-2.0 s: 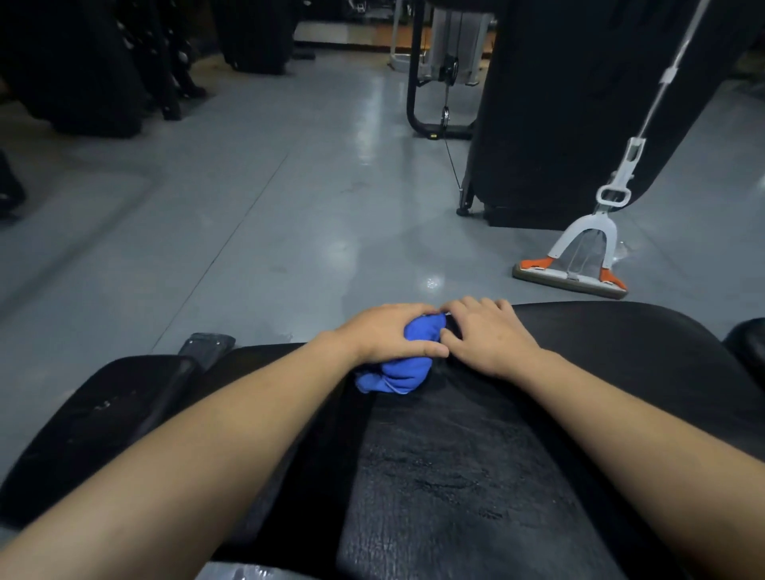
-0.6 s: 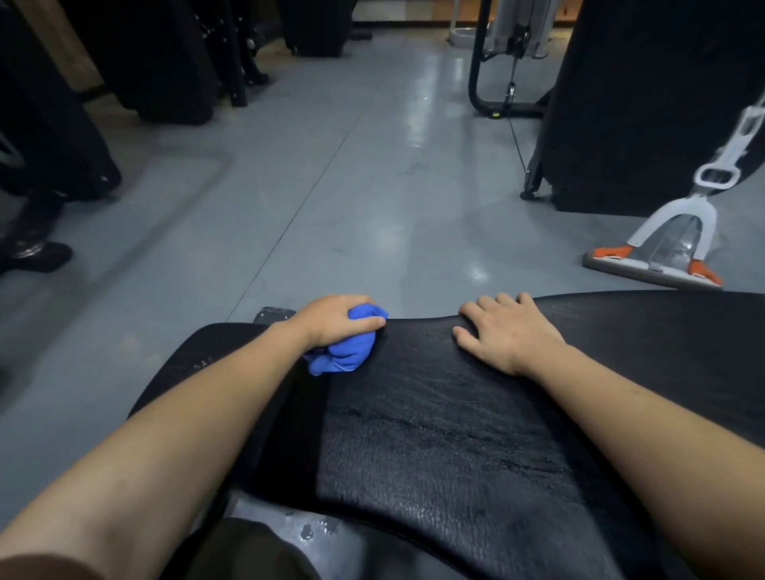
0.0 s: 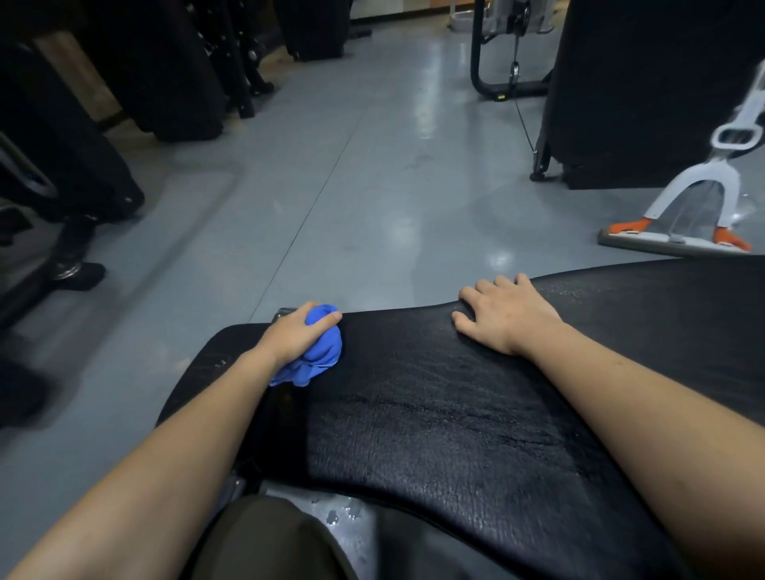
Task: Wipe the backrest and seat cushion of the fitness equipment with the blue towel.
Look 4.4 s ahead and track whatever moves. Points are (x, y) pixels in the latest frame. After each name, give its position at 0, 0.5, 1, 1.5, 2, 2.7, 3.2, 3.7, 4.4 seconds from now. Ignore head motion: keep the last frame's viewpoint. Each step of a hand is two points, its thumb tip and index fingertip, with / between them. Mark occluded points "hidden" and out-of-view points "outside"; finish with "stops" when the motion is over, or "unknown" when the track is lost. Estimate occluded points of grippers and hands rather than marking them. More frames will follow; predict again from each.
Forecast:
blue towel: (313, 347) (288, 404) (288, 426) (308, 401) (378, 412) (442, 432) (313, 419) (244, 422) (239, 402)
left hand: (339, 309)/(332, 315) (306, 362)/(293, 353) (302, 378)/(285, 367) (319, 365)/(305, 354) (447, 408)/(416, 355) (497, 449)/(488, 384) (341, 402)/(346, 371) (239, 392)/(238, 386) (256, 371)/(263, 351)
right hand: (454, 311)/(472, 303) (400, 341)/(412, 311) (399, 339)/(411, 311) (402, 340)/(409, 310) (499, 321)/(489, 302) (504, 332)/(497, 312) (400, 350)/(397, 328) (318, 368)/(323, 344) (301, 370)/(308, 334)

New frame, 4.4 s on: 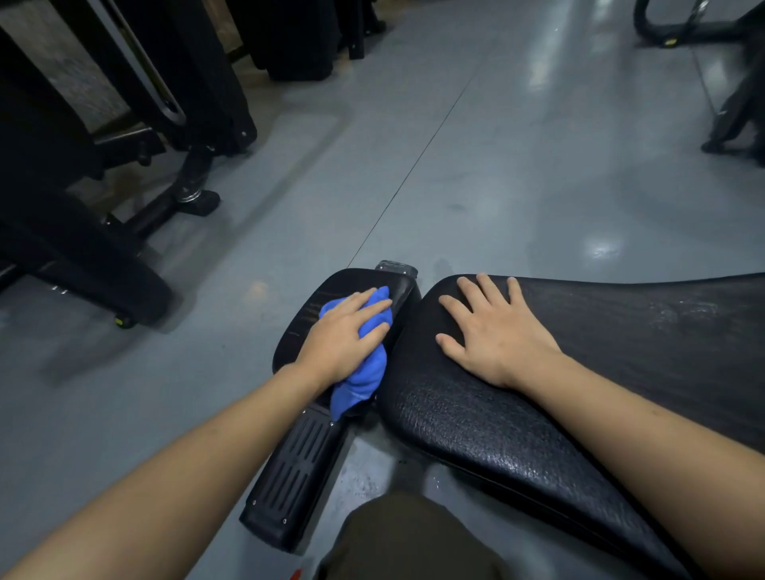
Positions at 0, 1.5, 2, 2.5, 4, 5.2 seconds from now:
blue towel: (361, 350) (364, 341) (346, 343) (337, 365) (328, 324) (348, 352)
left hand: (383, 321)/(389, 301) (386, 328)/(390, 301) (359, 313)/(366, 297) (358, 371)/(344, 322) (341, 295)/(341, 291) (368, 339)/(364, 304)

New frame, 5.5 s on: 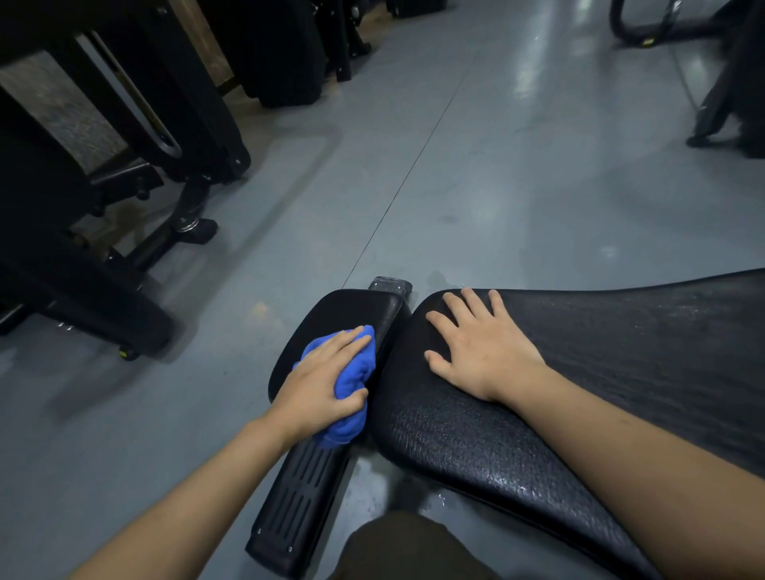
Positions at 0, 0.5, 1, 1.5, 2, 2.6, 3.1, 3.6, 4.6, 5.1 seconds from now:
blue towel: (344, 385) (371, 343) (385, 325) (373, 350) (366, 305) (325, 310) (280, 384) (284, 374) (339, 396) (346, 388)
left hand: (362, 390)/(367, 333) (390, 330)/(411, 299) (407, 312)/(403, 300) (390, 338)/(405, 321) (390, 279)/(392, 284) (347, 282)/(345, 289) (290, 349)/(292, 350) (292, 340)/(294, 344) (361, 384)/(358, 369) (365, 375)/(364, 360)

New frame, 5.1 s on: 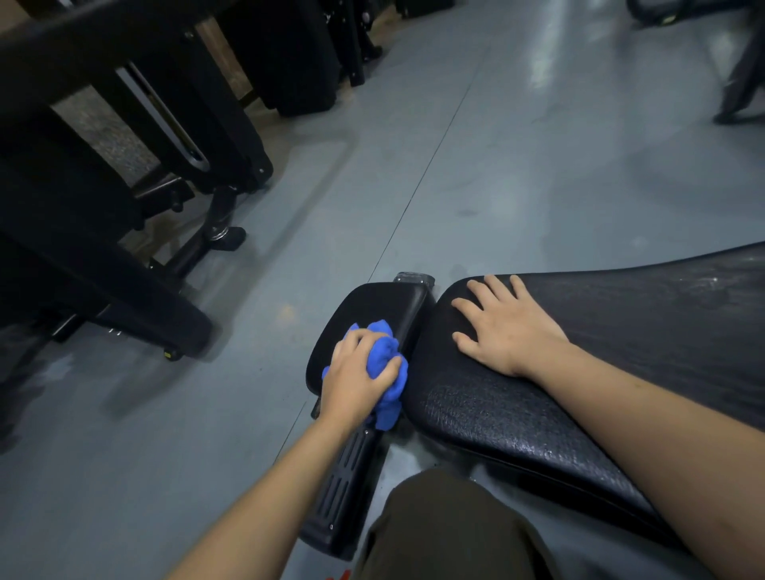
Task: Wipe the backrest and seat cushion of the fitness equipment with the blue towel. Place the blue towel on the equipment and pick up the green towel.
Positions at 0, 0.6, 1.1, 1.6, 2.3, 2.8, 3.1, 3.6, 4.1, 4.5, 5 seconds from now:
blue towel: (379, 371) (391, 346) (372, 344) (376, 351) (671, 222) hidden hidden hidden hidden hidden hidden
left hand: (396, 358)/(394, 344) (409, 327)/(402, 307) (357, 384)/(358, 310) (364, 370)/(365, 318) (692, 255)/(723, 125) unknown
right hand: (454, 330)/(455, 295) (444, 337)/(443, 300) (389, 367)/(385, 301) (391, 360)/(376, 316) outside unknown

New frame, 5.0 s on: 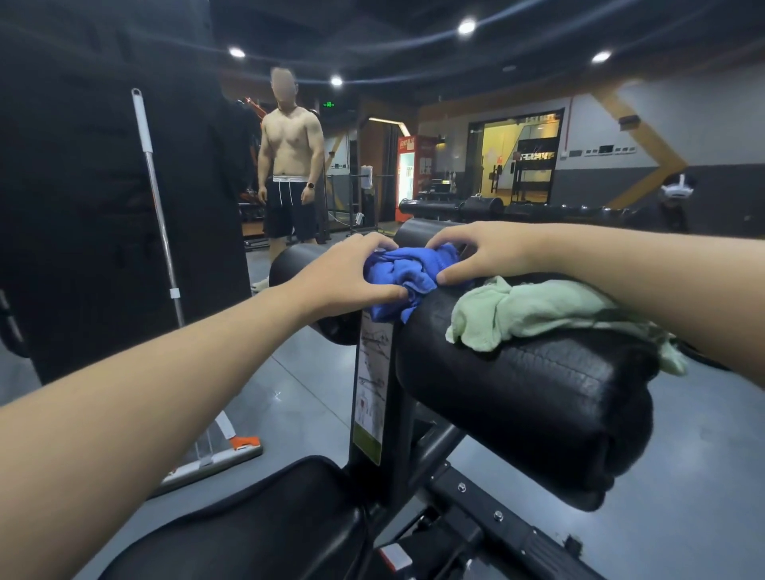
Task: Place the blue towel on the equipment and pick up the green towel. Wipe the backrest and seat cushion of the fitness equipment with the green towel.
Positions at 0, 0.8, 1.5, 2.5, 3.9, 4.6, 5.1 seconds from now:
blue towel: (408, 276) (415, 274) (379, 274) stops
light green towel: (550, 313) (550, 313) (567, 314) outside outside outside outside
left hand: (405, 291)/(400, 251) (415, 285)/(412, 242) (506, 327)/(512, 297) outside outside outside outside
right hand: (434, 279)/(422, 253) (451, 262)/(436, 242) (574, 326)/(542, 296) outside outside outside outside

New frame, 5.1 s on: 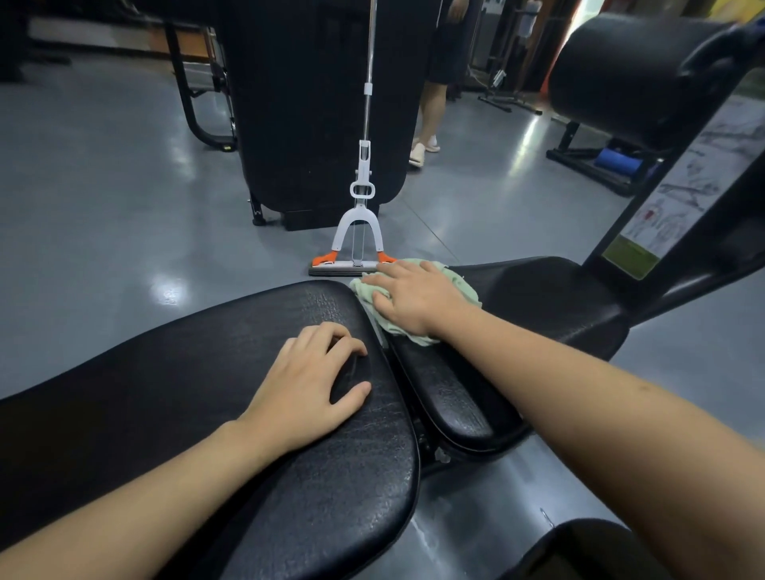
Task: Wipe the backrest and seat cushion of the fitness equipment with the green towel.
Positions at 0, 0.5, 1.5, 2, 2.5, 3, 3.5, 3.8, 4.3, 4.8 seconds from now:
light green towel: (416, 299) (448, 357) (474, 347) (497, 325) (524, 312) (523, 344) (561, 298) (537, 322) (521, 277) (455, 285)
right hand: (375, 292)/(364, 277) (409, 366)/(394, 335) (444, 348)/(422, 310) (458, 322)/(449, 287) (484, 308)/(477, 276) (493, 352)/(475, 314) (534, 284)/(533, 257) (505, 328)/(495, 285) (485, 254)/(505, 253) (411, 268)/(423, 254)

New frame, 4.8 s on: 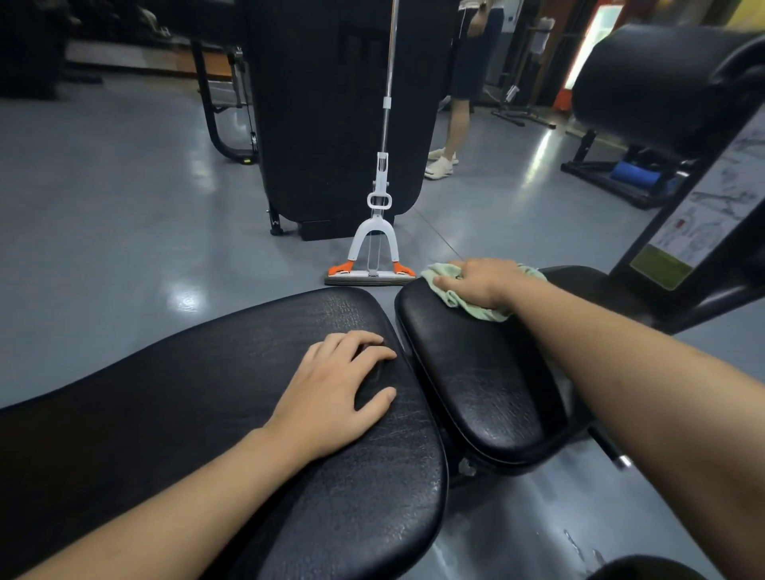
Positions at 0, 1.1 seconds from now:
light green towel: (478, 293) (447, 291)
right hand: (434, 275)/(445, 262) (400, 279)/(419, 274)

